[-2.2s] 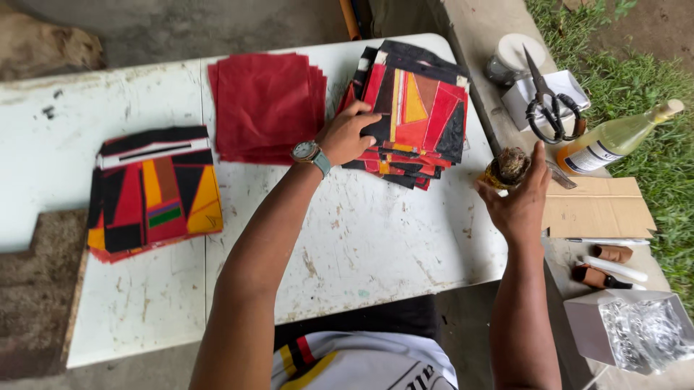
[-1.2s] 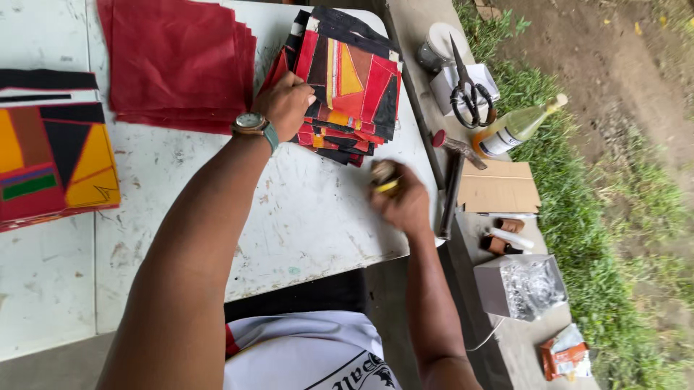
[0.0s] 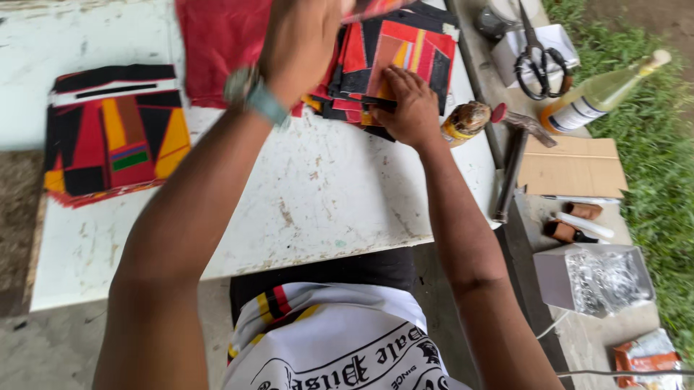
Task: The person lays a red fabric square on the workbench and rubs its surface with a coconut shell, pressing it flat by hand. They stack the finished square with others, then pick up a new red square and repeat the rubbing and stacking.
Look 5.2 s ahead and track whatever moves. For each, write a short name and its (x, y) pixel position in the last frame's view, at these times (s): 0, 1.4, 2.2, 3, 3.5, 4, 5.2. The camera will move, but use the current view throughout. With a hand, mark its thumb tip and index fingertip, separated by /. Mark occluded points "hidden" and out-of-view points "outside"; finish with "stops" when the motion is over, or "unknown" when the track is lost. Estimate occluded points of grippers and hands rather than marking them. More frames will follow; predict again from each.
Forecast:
single patchwork panel: (374, 8) (331, 173) (369, 182) (369, 182) (369, 182) (369, 182) (354, 185)
stack of patchwork panels with green patch: (117, 134) (105, 131) (110, 111) (110, 111) (135, 113) hidden hidden
stack of red fabric squares: (222, 46) (222, 46) (261, 59) (242, 199) (250, 205) (250, 205) (202, 189)
left hand: (327, 38)/(332, 33) (183, 181)/(121, 132) (256, 78)/(259, 73) (223, 265)/(217, 225) (127, 124)/(78, 78) (182, 160)/(130, 141) (155, 176)/(146, 165)
right hand: (377, 112)/(391, 71) (346, 217)/(352, 163) (385, 228)/(397, 185) (389, 217)/(396, 172) (392, 221)/(398, 177) (393, 225)/(407, 183) (349, 183)/(359, 145)

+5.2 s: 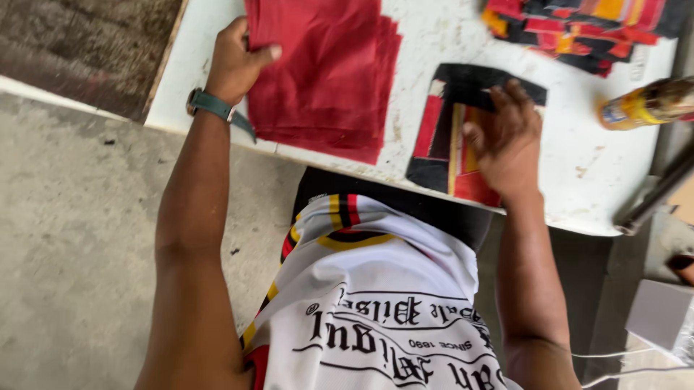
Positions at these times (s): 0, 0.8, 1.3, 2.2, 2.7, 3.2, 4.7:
single patchwork panel: (475, 132) (488, 138) stops
single red fabric square: hidden (325, 84) (325, 77) (324, 58) (324, 59) (333, 60) (340, 47)
left hand: (279, 44)/(274, 28) (343, 137)/(332, 128) (334, 114)/(333, 117) (398, 41)/(374, 30) (375, 45)/(369, 51) (375, 58)/(371, 55) (359, 45)/(356, 49)
right hand: (468, 128)/(501, 89) (367, 192)/(379, 145) (365, 169)/(378, 134) (388, 120)/(395, 91) (383, 96)/(398, 69) (374, 47)/(385, 34) (409, 34)/(419, 13)

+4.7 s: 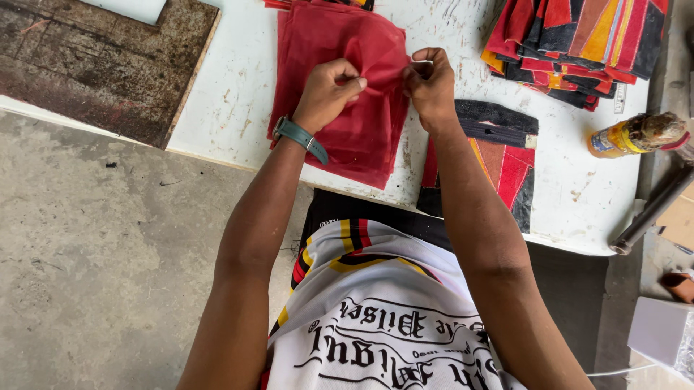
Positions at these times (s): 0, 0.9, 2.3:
single red fabric square: (345, 81) (356, 77) (346, 95)
left hand: (364, 80)/(361, 84) (328, 76)/(328, 79) unknown
right hand: (409, 71)/(418, 53) (375, 83)/(381, 79) (515, 108)/(438, 72)

